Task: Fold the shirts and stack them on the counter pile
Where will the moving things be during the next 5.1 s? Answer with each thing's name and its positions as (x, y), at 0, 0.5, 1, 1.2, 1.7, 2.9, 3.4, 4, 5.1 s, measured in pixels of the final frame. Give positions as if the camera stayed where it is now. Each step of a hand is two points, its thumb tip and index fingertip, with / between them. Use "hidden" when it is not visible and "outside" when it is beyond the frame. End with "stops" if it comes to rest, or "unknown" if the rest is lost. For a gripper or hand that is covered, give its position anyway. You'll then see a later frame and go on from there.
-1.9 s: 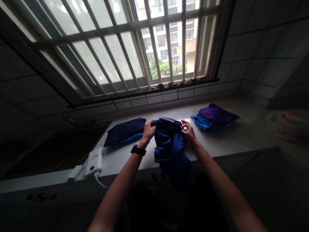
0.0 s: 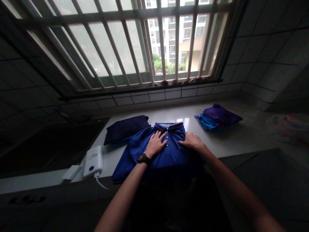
left hand: (166, 141)/(166, 133) (167, 140)/(166, 133) (167, 140)/(166, 133) (167, 140)/(166, 133) (165, 136)/(162, 129) (163, 138)/(161, 135) stops
right hand: (179, 141)/(183, 136) (198, 127)/(194, 122) (205, 139)/(210, 143) (181, 146)/(181, 136) (172, 133)/(173, 126) (173, 138)/(172, 131) unknown

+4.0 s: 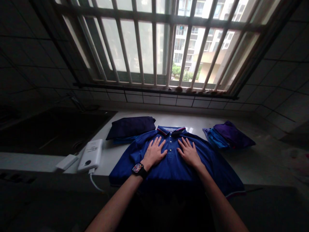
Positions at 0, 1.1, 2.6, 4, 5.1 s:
right hand: (177, 148)/(178, 140) (177, 148)/(178, 140) (219, 142)/(214, 139) (191, 157)/(189, 148) (189, 150)/(189, 142)

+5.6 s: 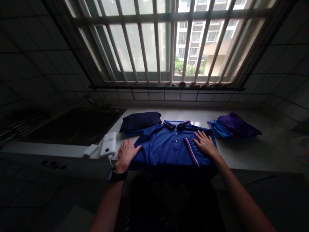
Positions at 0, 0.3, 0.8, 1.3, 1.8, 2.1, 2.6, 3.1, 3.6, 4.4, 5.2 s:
royal blue polo shirt with striped trim: (170, 151) (171, 150) (179, 152) (180, 151) (179, 150) (179, 152) (179, 129) (180, 154) (181, 152) (182, 150) (185, 146)
left hand: (140, 145)/(134, 143) (134, 138)/(133, 140) (170, 138)/(171, 135) (174, 140)/(175, 141) (159, 129)/(153, 128) (160, 128)/(160, 128) (155, 98)/(152, 96) (154, 154)/(161, 145) (147, 157)/(154, 150) (145, 160)/(155, 147) (152, 157)/(161, 153)

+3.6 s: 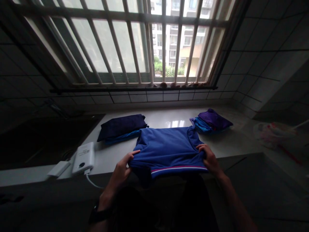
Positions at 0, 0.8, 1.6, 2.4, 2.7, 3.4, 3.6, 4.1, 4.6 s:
royal blue polo shirt with striped trim: (168, 153) (169, 151) (172, 146) (170, 147) (171, 149) (169, 149) (170, 145) (169, 145) (164, 147)
left hand: (133, 165)/(139, 155) (131, 168)/(141, 152) (139, 164)/(148, 157) (157, 172)/(163, 173) (156, 169)/(157, 156) (143, 172)/(155, 162) (169, 176)/(173, 166) (154, 161)/(151, 150) (152, 163)/(146, 153)
right hand: (201, 158)/(198, 154) (202, 162)/(197, 156) (206, 162)/(199, 164) (195, 169)/(191, 158) (194, 164)/(196, 151) (191, 142)/(185, 139) (185, 130)/(180, 129) (185, 151)/(184, 142) (175, 139)/(171, 133)

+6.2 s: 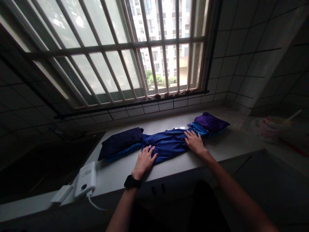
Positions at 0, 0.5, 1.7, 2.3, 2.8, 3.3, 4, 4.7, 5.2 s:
royal blue polo shirt with striped trim: (169, 144) (169, 146) (172, 148) (176, 147) (141, 118) (129, 139) (128, 140) stops
left hand: (156, 153)/(154, 147) (156, 157)/(155, 149) (156, 143)/(153, 135) (177, 147)/(165, 141) (135, 117)/(128, 109) (122, 138)/(118, 134) (137, 134)/(135, 131) (165, 150)/(164, 150) (167, 157)/(165, 156)
right hand: (187, 138)/(184, 134) (181, 137)/(182, 131) (184, 143)/(182, 143) (183, 142)/(183, 139) (186, 141)/(184, 140) (185, 141)/(183, 141) (184, 142)/(183, 141) (186, 140)/(184, 140) (192, 131)/(191, 130)

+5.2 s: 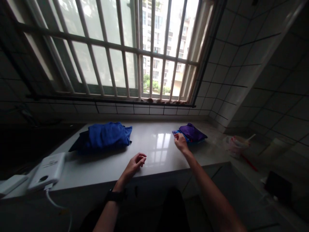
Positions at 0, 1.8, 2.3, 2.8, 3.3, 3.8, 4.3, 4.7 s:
purple shirt: (193, 133) (157, 161) (162, 160) (161, 163) (156, 168) (150, 172) (147, 162) (150, 169)
left hand: (146, 158)/(145, 158) (139, 162)/(141, 157) (131, 150)/(139, 152) unknown
right hand: (175, 138)/(174, 136) (150, 170)/(143, 157) (182, 142)/(180, 143) (171, 158)/(169, 153) (175, 140)/(173, 141) (164, 143)/(160, 144) (176, 136)/(178, 130) (155, 131)/(155, 135)

